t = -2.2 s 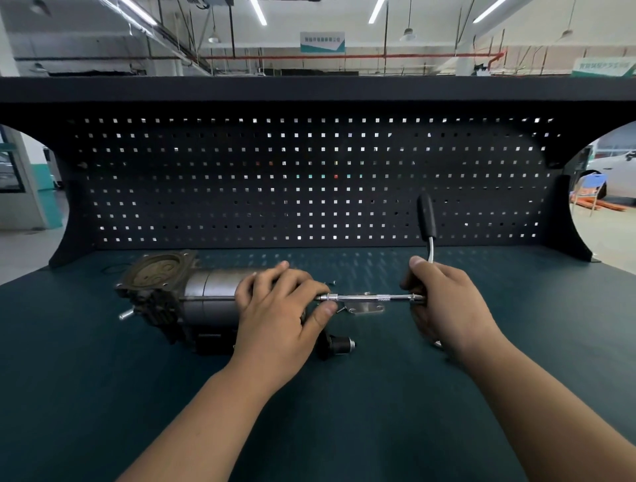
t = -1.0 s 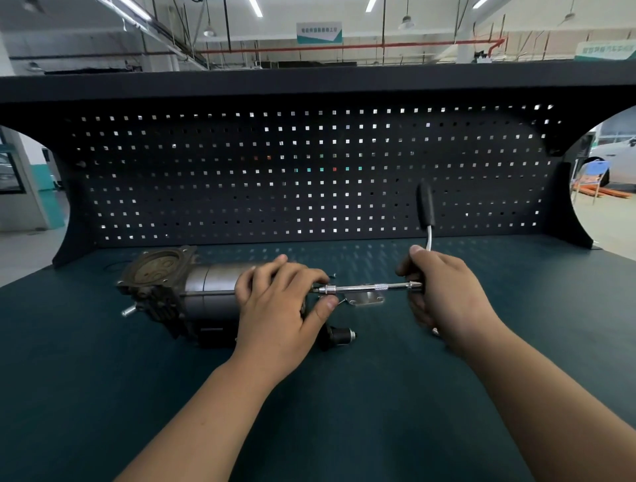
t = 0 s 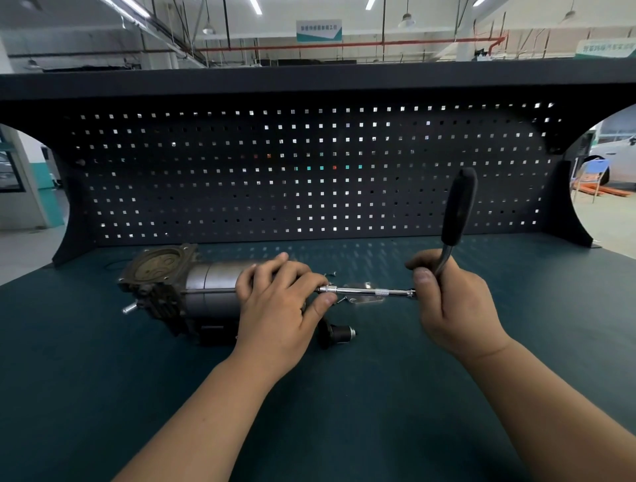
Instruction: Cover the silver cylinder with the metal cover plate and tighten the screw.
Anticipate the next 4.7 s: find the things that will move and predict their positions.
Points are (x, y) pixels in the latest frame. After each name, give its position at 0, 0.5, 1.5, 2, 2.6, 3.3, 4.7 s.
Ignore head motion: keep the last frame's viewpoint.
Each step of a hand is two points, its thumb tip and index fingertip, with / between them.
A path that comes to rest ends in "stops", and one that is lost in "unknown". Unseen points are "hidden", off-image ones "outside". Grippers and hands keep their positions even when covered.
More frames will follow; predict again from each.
ratchet wrench with black grip and socket extension: (444, 256) (425, 245) (442, 244) (421, 257) (442, 251) (423, 245) (426, 244)
right hand: (419, 267)/(408, 266) (407, 252)/(397, 280) (417, 261)/(406, 270) (404, 261)/(396, 288) (404, 269)/(407, 272) (417, 239)/(392, 273) (407, 248)/(395, 278)

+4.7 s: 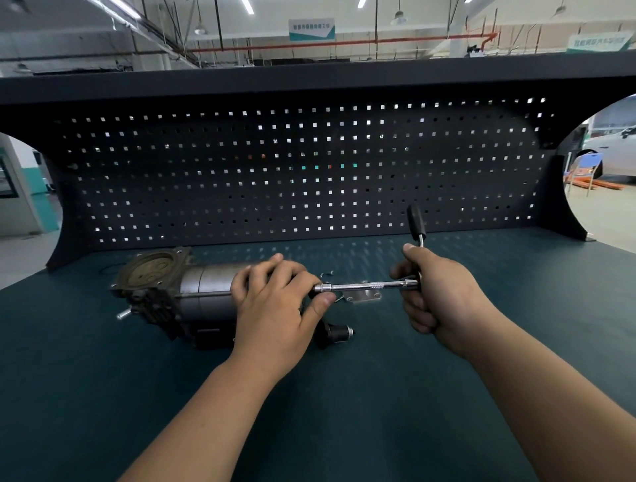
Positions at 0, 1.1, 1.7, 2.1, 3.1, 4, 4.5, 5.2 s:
ratchet wrench with black grip and socket extension: (421, 241) (423, 236) (424, 238) (435, 247) (421, 241) (419, 246) (424, 238) (420, 251)
right hand: (403, 246)/(391, 276) (407, 244)/(394, 277) (406, 246)/(392, 280) (411, 262)/(400, 265) (403, 250)/(394, 282) (403, 249)/(393, 278) (402, 248)/(391, 278) (403, 256)/(393, 281)

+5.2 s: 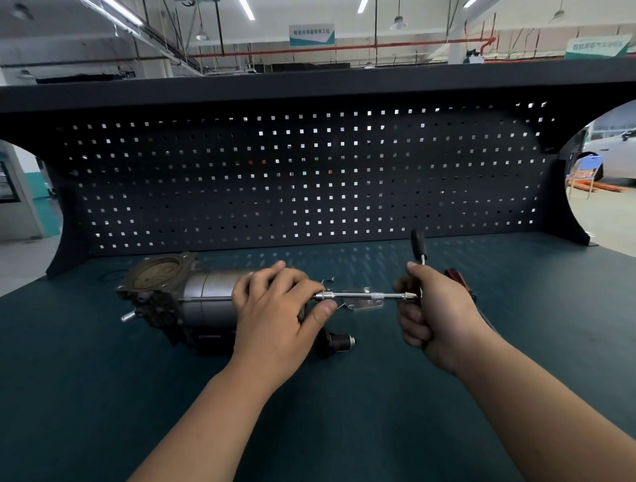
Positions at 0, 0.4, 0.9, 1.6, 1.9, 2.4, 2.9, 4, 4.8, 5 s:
ratchet wrench with black grip and socket extension: (422, 259) (427, 249) (441, 262) (427, 246) (439, 258) (412, 267) (417, 261) (411, 273) (416, 260) (434, 248)
left hand: (330, 295)/(324, 294) (328, 295)/(320, 296) (329, 296)/(321, 296) (326, 294)/(319, 297) (326, 296)/(319, 299) (329, 300)/(321, 298) (328, 295)/(320, 299) (334, 303)/(305, 256) (326, 295)/(322, 295) (327, 296)/(321, 297)
right hand: (406, 265)/(396, 290) (407, 258)/(392, 284) (413, 274)/(404, 281) (401, 260)/(393, 286) (403, 274)/(406, 290) (395, 267)/(386, 302) (393, 267)/(389, 297) (391, 278)/(388, 310) (401, 259)/(392, 288) (398, 268)/(397, 291)

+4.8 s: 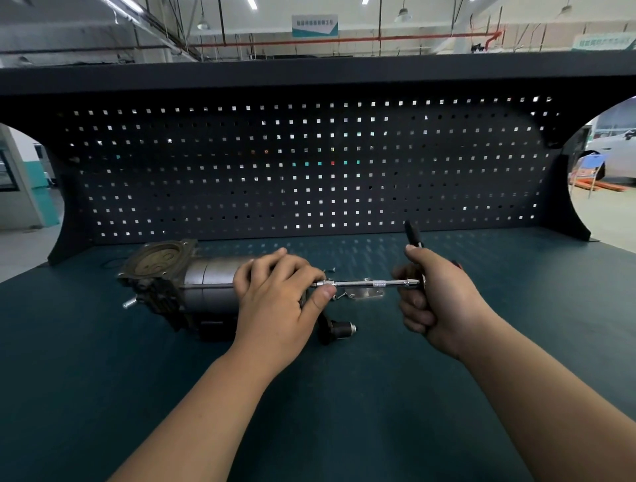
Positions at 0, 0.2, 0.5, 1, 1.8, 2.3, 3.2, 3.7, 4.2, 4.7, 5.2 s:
ratchet wrench with black grip and socket extension: (418, 247) (437, 235) (436, 233) (415, 249) (426, 238) (437, 229) (422, 255) (441, 242) (408, 236) (439, 266) (418, 254)
right hand: (404, 247)/(394, 275) (401, 255)/(400, 278) (399, 253)/(399, 278) (402, 249)/(393, 281) (420, 252)/(393, 267) (420, 258)/(403, 247) (421, 256)/(411, 297) (418, 273)/(413, 269) (394, 239)/(402, 259) (400, 265)/(406, 281) (395, 252)/(399, 285)

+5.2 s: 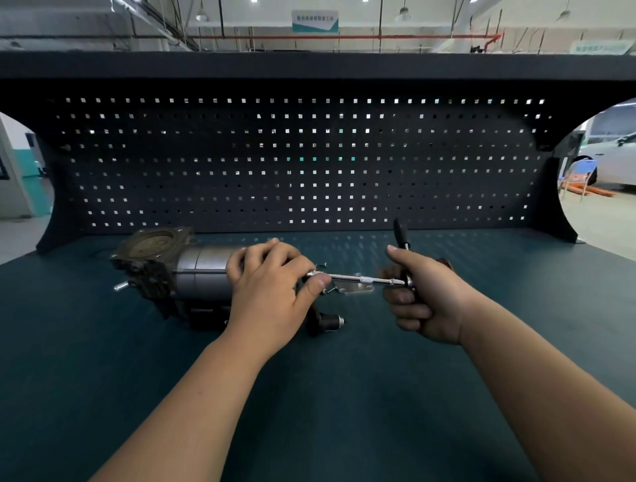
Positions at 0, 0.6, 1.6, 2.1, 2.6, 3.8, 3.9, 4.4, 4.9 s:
ratchet wrench with black grip and socket extension: (405, 248) (424, 259) (429, 254) (410, 239) (429, 235) (419, 233) (426, 233) (415, 234) (420, 228)
right hand: (384, 246)/(386, 279) (390, 251)/(396, 268) (392, 248)/(392, 268) (390, 237)/(383, 267) (388, 245)/(390, 271) (393, 240)/(378, 272) (394, 239)/(382, 268) (390, 241)/(378, 272) (394, 237)/(382, 269)

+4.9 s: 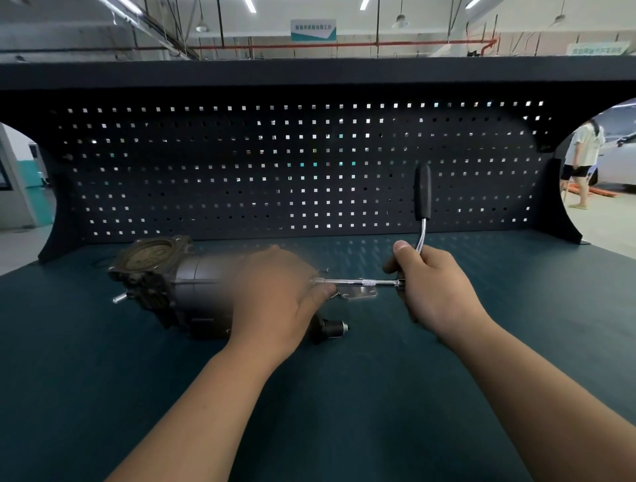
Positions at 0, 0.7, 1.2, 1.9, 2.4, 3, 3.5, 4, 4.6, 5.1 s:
ratchet wrench with black grip and socket extension: (423, 232) (428, 254) (415, 247) (428, 243) (428, 245) (425, 232) (427, 226) (431, 236) (412, 242) (428, 232)
left hand: (327, 278)/(315, 285) (329, 278)/(315, 281) (333, 286)/(313, 254) (329, 279)/(319, 281) (329, 279)/(318, 281) (329, 279)/(316, 286) (329, 280)/(320, 277) stops
right hand: (397, 241)/(385, 273) (392, 253)/(394, 280) (391, 251)/(381, 286) (394, 246)/(388, 279) (393, 246)/(386, 274) (395, 241)/(386, 274) (399, 233)/(383, 270) (392, 249)/(391, 270) (404, 228)/(376, 263) (385, 257)/(391, 270)

